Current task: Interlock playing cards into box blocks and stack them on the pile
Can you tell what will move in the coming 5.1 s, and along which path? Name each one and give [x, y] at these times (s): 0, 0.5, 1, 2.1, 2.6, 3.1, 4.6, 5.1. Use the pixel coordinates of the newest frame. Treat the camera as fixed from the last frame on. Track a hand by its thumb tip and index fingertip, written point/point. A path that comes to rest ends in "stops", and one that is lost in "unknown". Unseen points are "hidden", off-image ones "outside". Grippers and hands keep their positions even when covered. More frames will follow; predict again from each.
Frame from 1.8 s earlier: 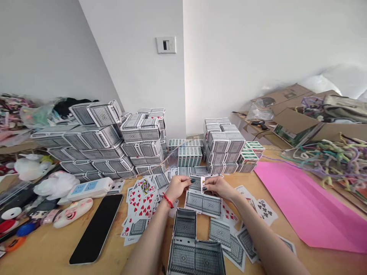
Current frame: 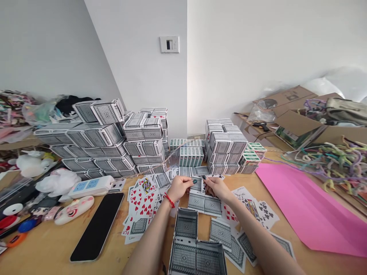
interlocked grey-backed card panel: [202, 199] [201, 196] [192, 166] [187, 169] stops
face playing card: [250, 205] [250, 205] [250, 205] [250, 205] [250, 205] [250, 205] [230, 193] [216, 184]
folded grey-backed card: [221, 234] [221, 234] [221, 234] [221, 234] [216, 227] [216, 223] [212, 222] [212, 222]
left hand: [196, 182]/[190, 189] [193, 179]/[192, 182] [184, 177]/[181, 167] [185, 178]/[184, 166] [176, 168]/[184, 162] [186, 179]/[188, 167] [187, 177]/[188, 173] [188, 176]/[188, 173]
right hand: [202, 180]/[207, 188] [212, 175]/[206, 182] [218, 185]/[217, 182] [220, 204]/[211, 197] [227, 214]/[219, 192] [223, 202]/[217, 197] [229, 197]/[228, 182] [225, 180]/[229, 183]

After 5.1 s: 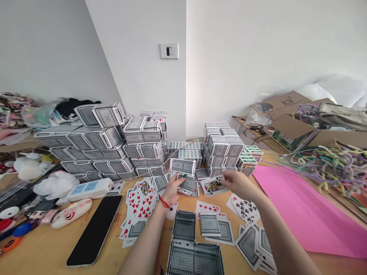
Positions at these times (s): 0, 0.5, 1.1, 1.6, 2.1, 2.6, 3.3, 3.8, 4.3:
face playing card: [213, 186] [208, 182] [205, 186] [202, 185] [202, 186] [201, 186] [200, 188] stops
left hand: [186, 178]/[187, 175] [188, 180]/[188, 176] [189, 181]/[187, 178] [190, 181]/[189, 177] [192, 181]/[191, 177] stops
right hand: [222, 182]/[226, 186] [216, 183]/[215, 185] [216, 186]/[212, 190] [211, 184]/[205, 185] [207, 183]/[202, 187] [204, 184]/[203, 189] [203, 186]/[199, 190] [202, 185]/[197, 188] [200, 184]/[198, 189]

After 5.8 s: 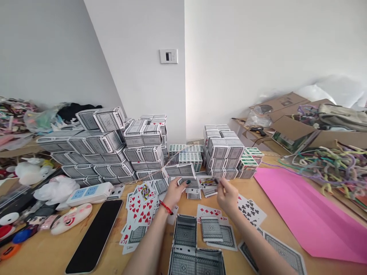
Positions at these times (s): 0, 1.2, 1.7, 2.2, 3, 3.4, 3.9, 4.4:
face playing card: [208, 184] [198, 185] [199, 183] [199, 184] [200, 187] [200, 188] hidden hidden
right hand: [219, 183]/[217, 188] [210, 190]/[202, 188] [210, 185]/[204, 182] [206, 184]/[205, 190] [202, 187]/[204, 197] [202, 187]/[204, 199] [202, 188]/[203, 196] [201, 194]/[202, 197]

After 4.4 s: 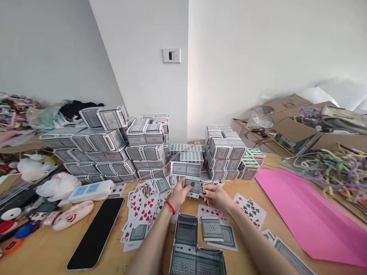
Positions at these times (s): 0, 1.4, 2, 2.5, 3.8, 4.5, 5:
interlocked grey-backed card panel: [187, 176] [187, 177] [186, 178] [188, 175] [191, 176] [196, 177] [202, 186]
black clubs playing card: [252, 211] [252, 211] [252, 211] [252, 211] [243, 210] [232, 184] [219, 170]
left hand: [195, 184]/[194, 181] [198, 187]/[195, 183] [197, 186]/[194, 183] [192, 181]/[193, 181] [194, 184]/[193, 177] [194, 186]/[190, 172] [196, 191]/[196, 180]
right hand: [203, 193]/[203, 197] [195, 194]/[198, 201] [197, 194]/[198, 201] [198, 192]/[198, 190] [246, 210]/[242, 195] [240, 178]/[243, 183] [230, 168]/[230, 172]

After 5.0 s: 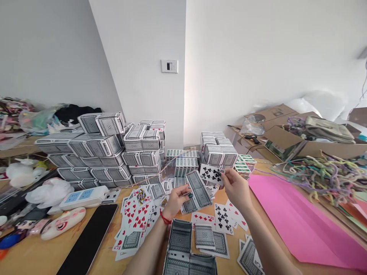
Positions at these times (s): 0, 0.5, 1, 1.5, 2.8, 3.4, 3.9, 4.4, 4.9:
interlocked grey-backed card panel: [196, 192] [196, 192] [196, 194] [198, 196] [197, 197] [191, 202] stops
black clubs playing card: [212, 176] [210, 181] [213, 182] [213, 185] [210, 186] [204, 190] stops
left hand: [190, 197]/[190, 186] [191, 196]/[190, 183] [191, 195]/[189, 178] [191, 197]/[191, 181] [189, 197]/[191, 182] [184, 188]/[189, 186] [187, 193]/[191, 191] stops
right hand: [222, 174]/[223, 178] [222, 176]/[218, 179] [224, 177]/[219, 176] [222, 177]/[217, 179] [215, 182]/[214, 187] [206, 187]/[207, 190] [206, 189]/[207, 192] [209, 188]/[209, 190] [210, 188]/[211, 189]

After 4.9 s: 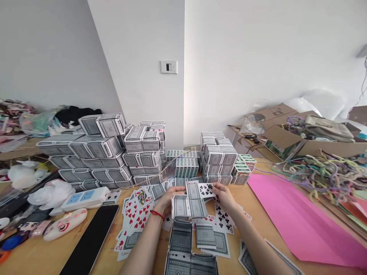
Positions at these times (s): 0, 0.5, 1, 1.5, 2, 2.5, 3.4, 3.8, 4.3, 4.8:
interlocked grey-backed card panel: [191, 202] [192, 202] [190, 202] [192, 202] [191, 203] [192, 203] [194, 204] [193, 202] [186, 187] [187, 185]
black clubs playing card: [206, 190] [205, 190] [204, 191] [204, 192] [206, 191] [204, 192] [206, 190] [209, 188] [204, 204] [198, 205]
left hand: [188, 195]/[193, 189] [188, 196]/[193, 190] [187, 191]/[190, 192] [188, 191]/[189, 194] [188, 190]/[190, 193] [189, 191]/[191, 193] [191, 196]/[192, 194] [189, 196]/[189, 194] [181, 184]/[181, 180] [181, 185]/[176, 172]
right hand: [210, 187]/[211, 189] [207, 187]/[208, 190] [206, 188]/[206, 191] [206, 189]/[206, 192] [209, 189]/[210, 192] [206, 189]/[207, 192] [207, 187]/[206, 189] [214, 184]/[213, 185] [207, 190]/[209, 195] [202, 191]/[203, 196]

